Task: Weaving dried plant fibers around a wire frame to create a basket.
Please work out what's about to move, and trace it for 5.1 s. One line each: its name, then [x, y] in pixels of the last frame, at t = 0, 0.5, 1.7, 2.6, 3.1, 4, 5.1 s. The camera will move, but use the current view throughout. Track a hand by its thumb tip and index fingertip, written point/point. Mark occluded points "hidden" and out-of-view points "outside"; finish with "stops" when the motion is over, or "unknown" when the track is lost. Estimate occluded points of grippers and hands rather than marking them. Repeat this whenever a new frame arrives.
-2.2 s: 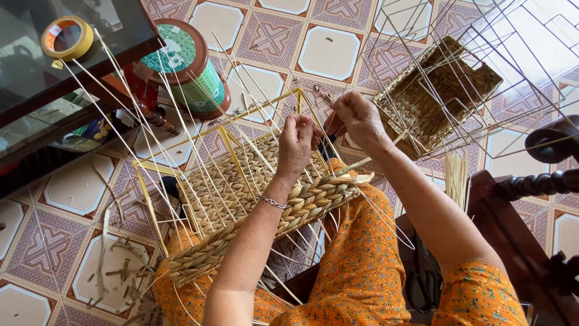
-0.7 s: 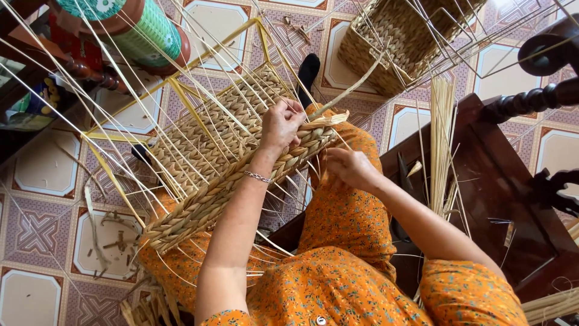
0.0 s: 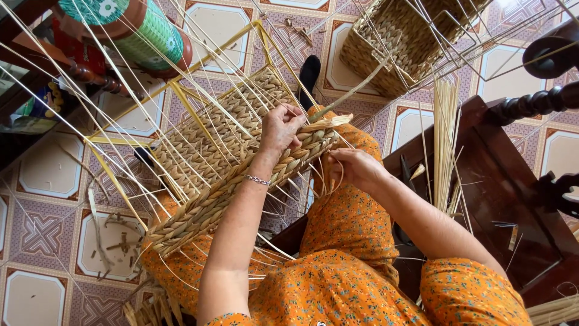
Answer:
left hand: [303, 116]/[300, 116] [304, 116]/[301, 117] [306, 118]/[303, 123] [334, 174]/[335, 174] [330, 169]/[329, 168] [324, 168]/[322, 164] [304, 169]/[310, 171]
right hand: [334, 151]/[332, 161] [348, 162]/[341, 155] [393, 226]/[380, 204] [334, 160]/[335, 162] [339, 153]/[340, 157] [351, 149]/[350, 150] [373, 147]/[367, 157]

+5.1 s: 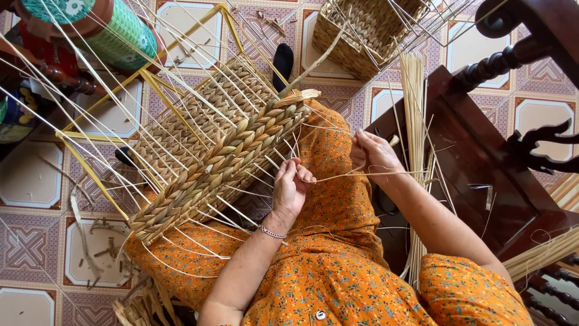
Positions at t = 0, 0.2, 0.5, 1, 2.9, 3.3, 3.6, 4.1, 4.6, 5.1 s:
left hand: [293, 160]/[299, 161] [296, 159]/[305, 160] [309, 161]/[320, 163] [316, 173]/[327, 179] [288, 107]/[284, 105] [280, 94]/[275, 96] [257, 73]/[255, 78] [259, 65]/[261, 67] [289, 107]/[288, 106] [286, 110]/[275, 91]
right hand: [359, 133]/[354, 143] [355, 147]/[344, 154] [350, 195]/[351, 204] [384, 144]/[378, 152] unknown

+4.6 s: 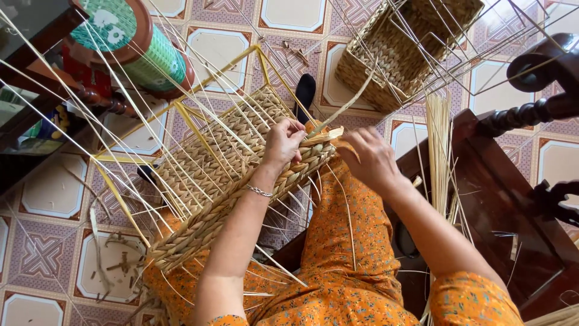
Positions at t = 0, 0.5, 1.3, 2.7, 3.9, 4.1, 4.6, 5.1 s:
left hand: [305, 132]/[305, 132] [302, 135]/[292, 116] [299, 132]/[291, 126] [310, 134]/[308, 130] [313, 140]/[308, 132] [307, 125]/[308, 122] [290, 122]/[293, 121] [289, 124]/[291, 123]
right hand: [338, 153]/[341, 146] [350, 133]/[353, 131] [307, 126]/[315, 120] [334, 104]/[330, 107] [328, 100]/[330, 96] [314, 112]/[315, 114] [315, 143]/[321, 132] [315, 129]/[321, 126]

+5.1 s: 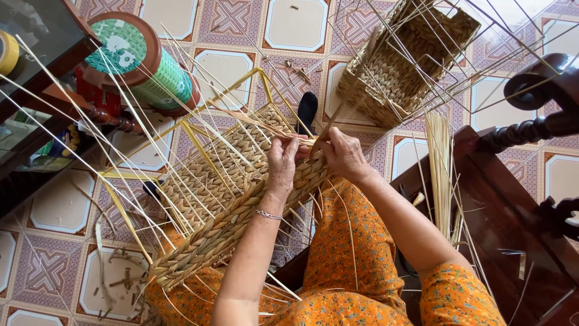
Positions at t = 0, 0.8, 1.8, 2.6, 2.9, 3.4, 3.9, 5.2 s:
partly woven basket on yellow wire frame: [233, 186] [236, 183] [243, 179] [266, 158] [255, 167] [225, 194] [238, 182] [236, 179]
long dried water hyacinth strand: hidden hidden hidden outside outside [182, 233] [158, 173] [374, 110]
left hand: [294, 137]/[297, 136] [310, 158]/[315, 147] [308, 153]/[310, 148] outside outside [260, 183]/[259, 181] [268, 153]/[269, 156] [314, 174]/[297, 159]
right hand: [320, 142]/[326, 139] [317, 139]/[316, 138] [339, 141]/[338, 142] [349, 120]/[350, 119] [342, 132]/[344, 133] [312, 140]/[307, 136] [321, 141]/[312, 143] [444, 70]/[454, 63]

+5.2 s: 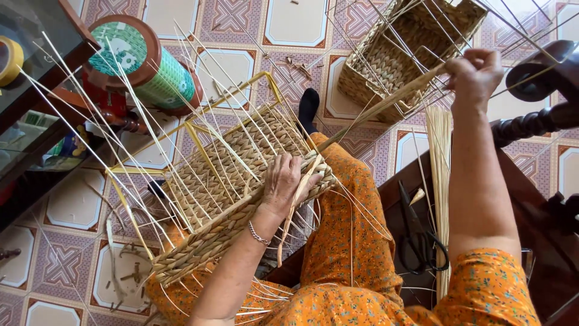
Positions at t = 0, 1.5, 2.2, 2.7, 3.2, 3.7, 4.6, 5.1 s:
long dried water hyacinth strand: [380, 107] [377, 102] [241, 160] [244, 191] [225, 180] [299, 193] [285, 163] [254, 174]
left hand: [319, 175]/[301, 160] [314, 169]/[310, 162] [304, 177]/[304, 179] [294, 153]/[298, 160] [290, 175]/[278, 153] [295, 200]/[283, 177] [305, 152]/[297, 154] [300, 181]/[292, 158]
right hand: [452, 64]/[464, 55] [334, 140]/[334, 141] [315, 153]/[315, 148] [314, 158]/[310, 152] [310, 165]/[306, 164] [309, 148]/[311, 146] [311, 163]/[308, 156] [302, 159]/[307, 162]

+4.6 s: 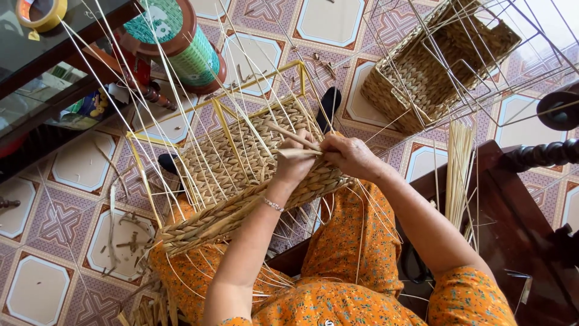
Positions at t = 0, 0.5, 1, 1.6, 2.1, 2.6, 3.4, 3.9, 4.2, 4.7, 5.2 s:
long dried water hyacinth strand: [299, 154] [268, 160] [294, 201] [247, 203] [266, 128] [254, 155] [243, 201] [245, 192] [248, 206] [288, 189] [290, 178]
left hand: [319, 146]/[311, 148] [315, 171]/[311, 147] [298, 177]/[289, 159] [283, 182]/[286, 173] [296, 154]/[297, 159] [303, 173]/[310, 175] [307, 196]/[298, 172] [284, 155]/[282, 137] [293, 154]/[295, 155] [283, 169]/[273, 154] [290, 183]/[280, 169]
right hand: [325, 157]/[323, 150] [315, 152]/[320, 157] [314, 157]/[315, 157] [314, 154]/[309, 147] [317, 158]/[318, 155] [309, 154]/[309, 150] [306, 147]/[301, 139] [305, 160]/[300, 155] [307, 157]/[304, 151] [304, 163]/[303, 162] [295, 151]/[295, 138]

